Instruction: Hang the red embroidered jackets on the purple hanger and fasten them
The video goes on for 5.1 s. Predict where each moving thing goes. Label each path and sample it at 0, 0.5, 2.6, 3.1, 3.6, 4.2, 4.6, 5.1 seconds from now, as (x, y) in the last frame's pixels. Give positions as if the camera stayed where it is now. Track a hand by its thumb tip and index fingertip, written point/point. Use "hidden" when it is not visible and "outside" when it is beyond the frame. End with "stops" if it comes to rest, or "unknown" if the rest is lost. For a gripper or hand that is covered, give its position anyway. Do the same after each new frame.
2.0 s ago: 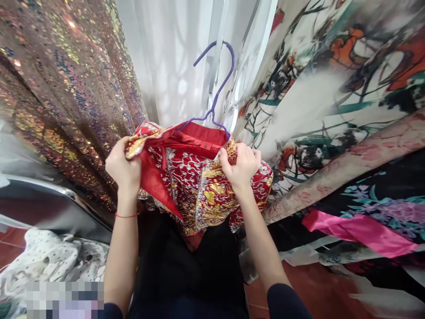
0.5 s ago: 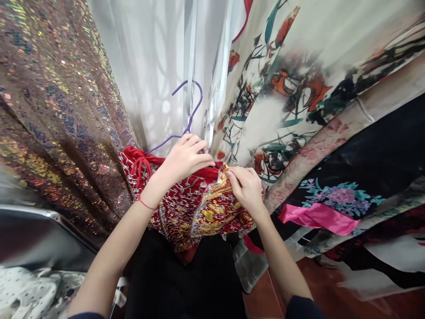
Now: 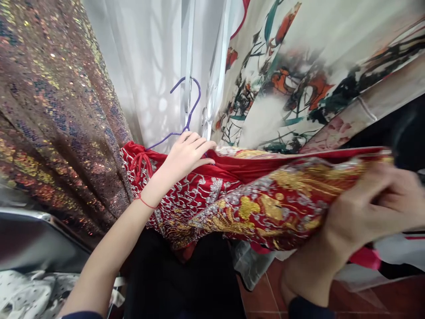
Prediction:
red jacket with gold phoenix embroidery: (239, 211) (276, 216) outside outside (168, 247) (172, 203) (155, 195) (79, 185)
red embroidered skirt with waist ties: (183, 202) (154, 179) (224, 216) stops
purple wire hanger: (186, 129) (188, 129) (195, 131) stops
left hand: (213, 160)/(213, 148) (214, 170)/(209, 169) unknown

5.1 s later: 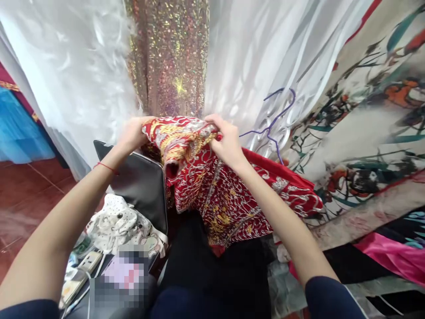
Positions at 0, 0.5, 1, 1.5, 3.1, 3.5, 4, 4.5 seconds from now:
red jacket with gold phoenix embroidery: (181, 151) (127, 175) (132, 172) (131, 168) stops
red embroidered skirt with waist ties: (256, 197) (256, 197) (256, 197) (252, 189) (250, 186) (260, 184) (249, 183) (257, 184)
left hand: (157, 130)/(159, 125) (90, 158)/(108, 152) (104, 162)/(114, 158) (216, 133)/(210, 131) (224, 149)/(213, 155) (218, 159)/(215, 156) (202, 158)/(216, 156) (219, 158)/(225, 149)
right hand: (211, 138)/(198, 125) (137, 191)/(132, 191) (157, 205)/(151, 201) (204, 162)/(208, 158) (228, 206)/(227, 209) (225, 163)/(227, 171) (231, 197)/(235, 200) (234, 184)/(229, 184)

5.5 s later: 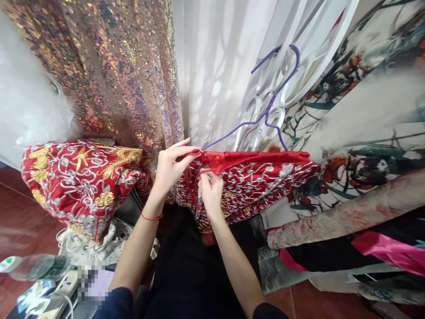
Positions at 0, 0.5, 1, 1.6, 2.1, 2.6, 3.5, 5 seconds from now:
red embroidered skirt with waist ties: (242, 184) (242, 182) (239, 185) (232, 184) (232, 189) (234, 192) (215, 241) (207, 307)
left hand: (196, 154)/(202, 151) (199, 151)/(203, 148) (203, 158)/(194, 150) (175, 132)/(176, 138) (176, 140)/(176, 146) (190, 152)/(191, 154) (262, 230)/(250, 209) (258, 242)/(267, 202)
right hand: (200, 171)/(199, 182) (198, 190)/(196, 199) (212, 196)/(220, 192) (305, 166)/(300, 165) (311, 171)/(307, 170) (309, 180)/(310, 182) (260, 220)/(266, 225) (222, 241)/(221, 207)

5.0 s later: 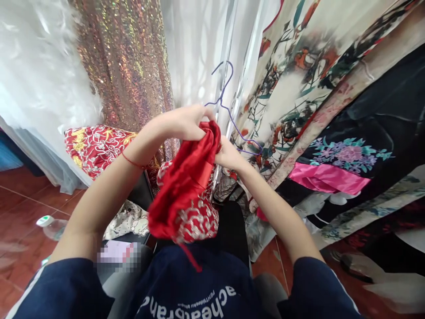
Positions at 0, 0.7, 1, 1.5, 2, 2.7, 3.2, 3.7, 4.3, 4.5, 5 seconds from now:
red embroidered skirt with waist ties: (189, 191) (191, 150) (171, 139) (104, 89) (36, 162) (124, 154) (123, 156) (106, 163) (23, 167) (56, 130) (168, 141)
left hand: (206, 139)/(216, 132) (178, 116)/(179, 114) (159, 97)/(160, 100) unknown
right hand: (196, 156)/(197, 144) (200, 124)/(196, 115) (179, 113)/(173, 104) (91, 56)/(85, 48) (81, 165)/(51, 138) (125, 185)/(104, 178) (126, 189)/(103, 182) (101, 190)/(101, 192) (52, 137)/(43, 132) (93, 110)/(87, 97) (182, 128)/(187, 113)

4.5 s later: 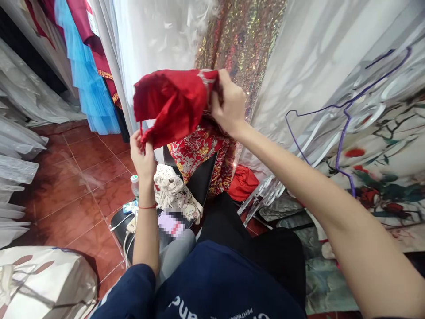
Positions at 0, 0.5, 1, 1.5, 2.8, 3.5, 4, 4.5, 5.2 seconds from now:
red embroidered skirt with waist ties: (176, 106) (258, 136) (263, 166) (265, 168) (298, 178) (321, 187) (316, 183) (338, 176) (311, 172)
left hand: (154, 136)/(148, 130) (238, 125)/(240, 125) (261, 133)/(250, 133) (251, 141)/(249, 144) (275, 135)/(272, 139) unknown
right hand: (210, 92)/(206, 79) (279, 125)/(290, 107) (289, 134)/(279, 135) (289, 143)/(280, 135) (399, 206)/(369, 203) (412, 212)/(389, 214) (420, 197)/(412, 204) outside (352, 130)/(375, 140)

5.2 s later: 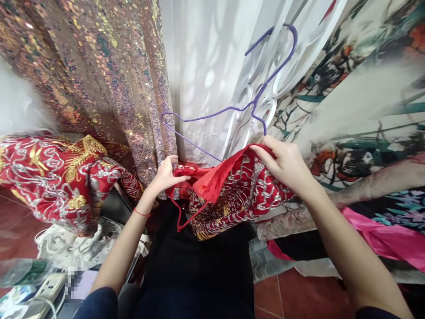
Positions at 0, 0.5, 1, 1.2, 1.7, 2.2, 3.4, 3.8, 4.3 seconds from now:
red embroidered skirt with waist ties: (229, 193) (228, 194) (220, 182) (219, 184) (226, 188) (229, 175) (231, 181) (236, 185) (242, 181)
right hand: (251, 148)/(270, 158) (252, 148)/(272, 157) (257, 152)/(270, 163) (256, 150)/(264, 160) (257, 153)/(269, 164) (244, 161)/(240, 151) (206, 140)/(205, 136) (206, 132)/(203, 136) (205, 133)/(202, 131)

